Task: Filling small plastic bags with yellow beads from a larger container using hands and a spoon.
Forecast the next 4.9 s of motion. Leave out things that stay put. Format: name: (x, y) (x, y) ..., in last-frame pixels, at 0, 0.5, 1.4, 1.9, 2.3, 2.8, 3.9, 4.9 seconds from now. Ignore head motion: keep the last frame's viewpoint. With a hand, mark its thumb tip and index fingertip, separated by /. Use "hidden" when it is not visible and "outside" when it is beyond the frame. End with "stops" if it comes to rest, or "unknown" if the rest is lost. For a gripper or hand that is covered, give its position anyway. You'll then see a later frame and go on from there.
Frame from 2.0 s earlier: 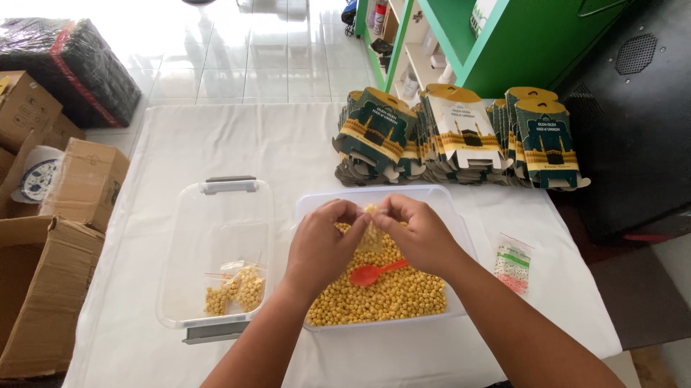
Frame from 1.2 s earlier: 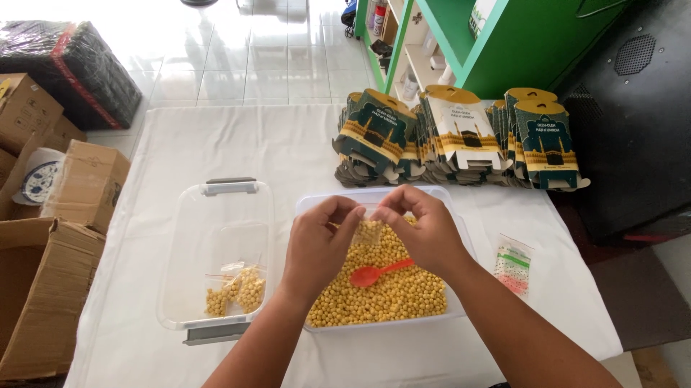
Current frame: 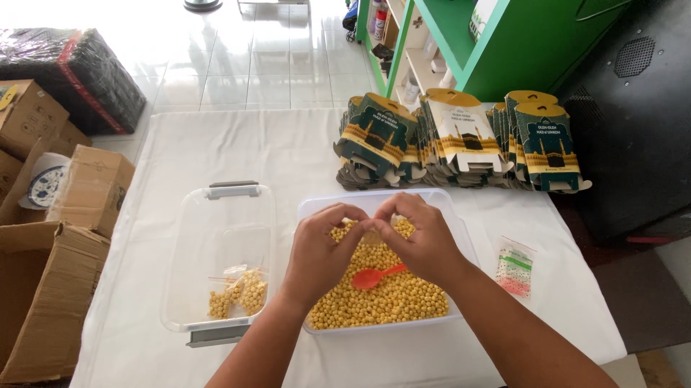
small clear zip bag: (373, 234) (364, 226) (246, 290) stops
small clear zip bag: hidden hidden (252, 359) (259, 347) (266, 337) (258, 356) (374, 221) (373, 223)
left hand: (371, 221)/(371, 223) (360, 211)/(357, 213) (239, 281)/(234, 281) (283, 331)/(276, 347) (263, 354)/(265, 344) (275, 368)/(274, 366) (377, 220)/(366, 221) (368, 219)/(369, 220)
right hand: (374, 223)/(375, 223) (375, 214)/(380, 218) (364, 230)/(375, 234) (367, 233)/(377, 239) (364, 236)/(375, 242) (365, 236)/(376, 242) (379, 217)/(381, 224) (375, 223)/(385, 243)

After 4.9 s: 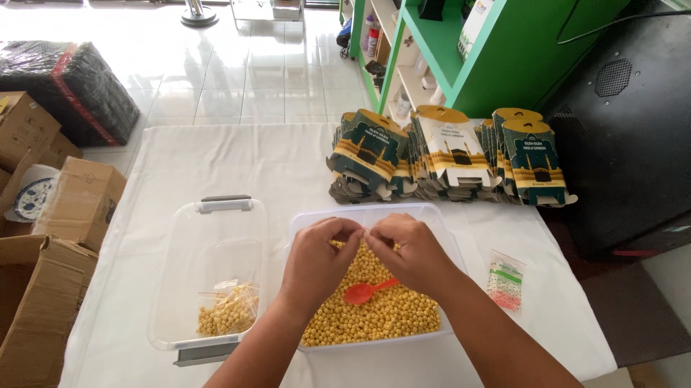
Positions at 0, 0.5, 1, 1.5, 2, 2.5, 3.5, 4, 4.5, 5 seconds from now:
red plastic spoon: (370, 290) (370, 290) (370, 290) (370, 290) (370, 290) (370, 290) (356, 295) (384, 271) (403, 226) (392, 227)
small clear zip bag: (365, 237) (365, 242) (362, 238) (362, 237) (354, 240) (352, 240) (348, 226) (349, 239) (356, 243) (357, 243)
left hand: (360, 233)/(361, 233) (361, 240)/(360, 251) (360, 236)/(354, 247) (371, 250)/(372, 218) (365, 247)/(364, 221) (368, 242)/(365, 224) (361, 234)/(351, 215) (361, 244)/(356, 226) (369, 255)/(359, 233) (370, 256)/(357, 231)
right hand: (367, 236)/(377, 257) (363, 241)/(381, 260) (367, 240)/(371, 240) (366, 238)/(376, 235) (360, 242)/(360, 237) (352, 243)/(361, 236) (370, 279)/(367, 286) (394, 264)/(393, 269) (420, 219)/(422, 224) (403, 215)/(409, 220)

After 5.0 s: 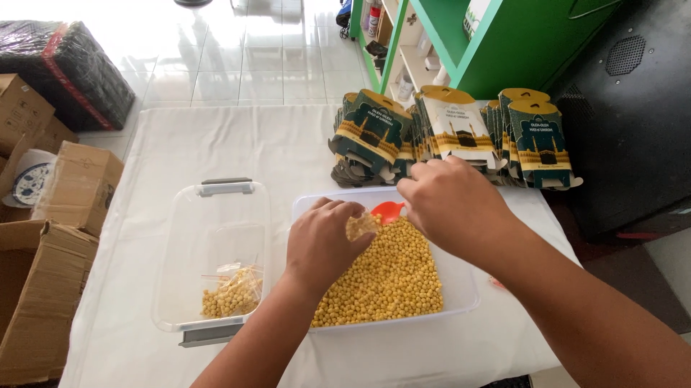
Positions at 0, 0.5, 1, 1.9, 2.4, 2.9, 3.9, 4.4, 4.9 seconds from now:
red plastic spoon: (396, 209) (383, 252) (373, 283) (413, 210) (401, 211) (400, 211) (373, 276) stops
small clear zip bag: (361, 225) (355, 211) (353, 214) (360, 225) (362, 228) (362, 227) (365, 220) (372, 221) (370, 224)
left hand: (373, 239)/(361, 214) (375, 218)/(360, 199) (373, 221)/(359, 199) (370, 236)/(364, 214) (375, 239)/(364, 215) (372, 238)/(363, 213) (372, 208)/(353, 208) (367, 208)/(367, 203) (366, 217)/(370, 212)
right hand: (408, 197)/(414, 202) (404, 247)/(402, 241) (385, 272)/(384, 276) (428, 203)/(432, 208) (411, 200)/(418, 205) (417, 199)/(422, 203) (363, 237)/(377, 239) (382, 209)/(382, 213) (376, 218)/(380, 212)

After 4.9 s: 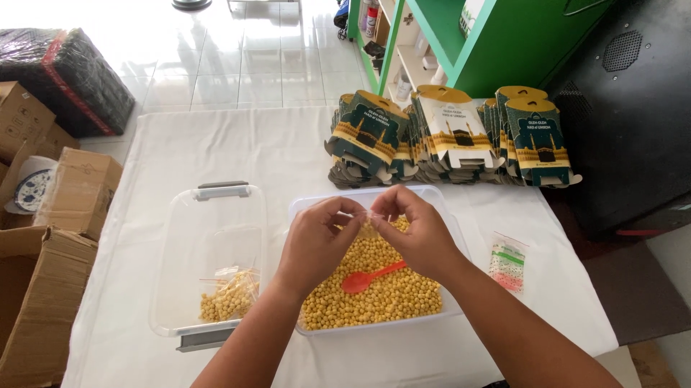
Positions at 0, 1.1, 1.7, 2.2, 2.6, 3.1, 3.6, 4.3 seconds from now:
small clear zip bag: (365, 226) (367, 232) (367, 231) (368, 222) (367, 225) (355, 216) (225, 283) (232, 288)
left hand: (360, 220)/(364, 214) (364, 216)/(369, 220) (365, 217)/(365, 216) (360, 214)/(363, 212) (363, 215)/(365, 213) (349, 204)/(349, 204) (216, 273)/(226, 255) (279, 357)/(278, 337)
right hand: (371, 220)/(374, 214) (370, 219)/(374, 219) (371, 219)/(376, 222) (378, 213)/(383, 215) (372, 219)/(377, 221) (372, 211)/(376, 214) (362, 233)/(375, 232) (365, 238)/(378, 240)

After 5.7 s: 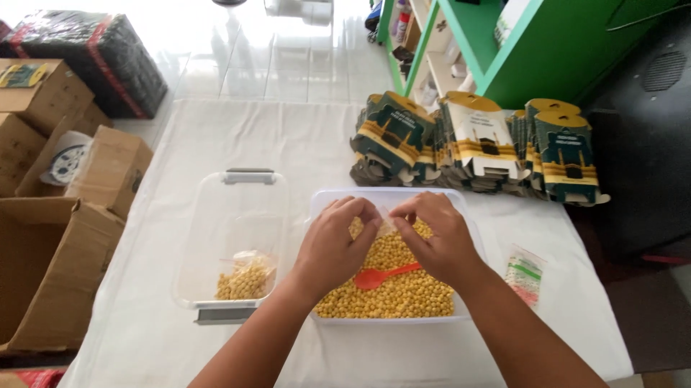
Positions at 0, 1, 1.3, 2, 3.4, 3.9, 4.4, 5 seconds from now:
small clear zip bag: (384, 223) (383, 223) (379, 211) (379, 209) (377, 201) (379, 202) (377, 206) (370, 212)
left hand: (378, 223)/(375, 221) (385, 221)/(373, 218) (386, 209)/(377, 207) (379, 209)/(371, 213) (374, 202)/(386, 178) (382, 193)/(389, 182) (400, 218)/(394, 191) (394, 212)/(381, 189)
right hand: (393, 221)/(390, 214) (387, 229)/(392, 236) (373, 216)/(376, 218) (383, 205)/(390, 215) (373, 203)/(377, 201) (367, 215)/(373, 204) (381, 213)/(377, 215) (395, 270)/(396, 269)

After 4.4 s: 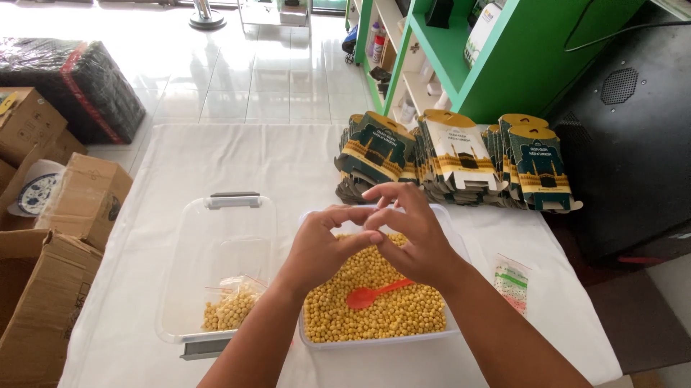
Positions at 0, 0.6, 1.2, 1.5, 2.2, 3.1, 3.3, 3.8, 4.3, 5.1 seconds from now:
red plastic spoon: (377, 292) (373, 294) (366, 277) (378, 306) (420, 237) (408, 219) (382, 275) (380, 297) (415, 245) (396, 218)
small clear zip bag: (365, 225) (359, 231) (363, 229) (363, 232) (370, 245) (362, 238) (360, 225) (362, 231) (365, 238) (364, 240)
left hand: (388, 236)/(381, 209) (381, 230)/(368, 207) (376, 228)/(366, 210) (380, 232)/(370, 218) (384, 256)/(371, 237) (381, 245)/(370, 227) (379, 222)/(371, 212) (383, 235)/(368, 220) (385, 246)/(367, 229) (384, 251)/(365, 232)
right hand: (370, 232)/(366, 234) (385, 288)/(387, 286) (384, 267)/(383, 270) (392, 298)/(389, 302) (430, 227)/(428, 233) (423, 209)/(431, 215) (399, 267)/(394, 268) (391, 288)/(394, 296) (429, 241)/(425, 246) (405, 207)/(416, 210)

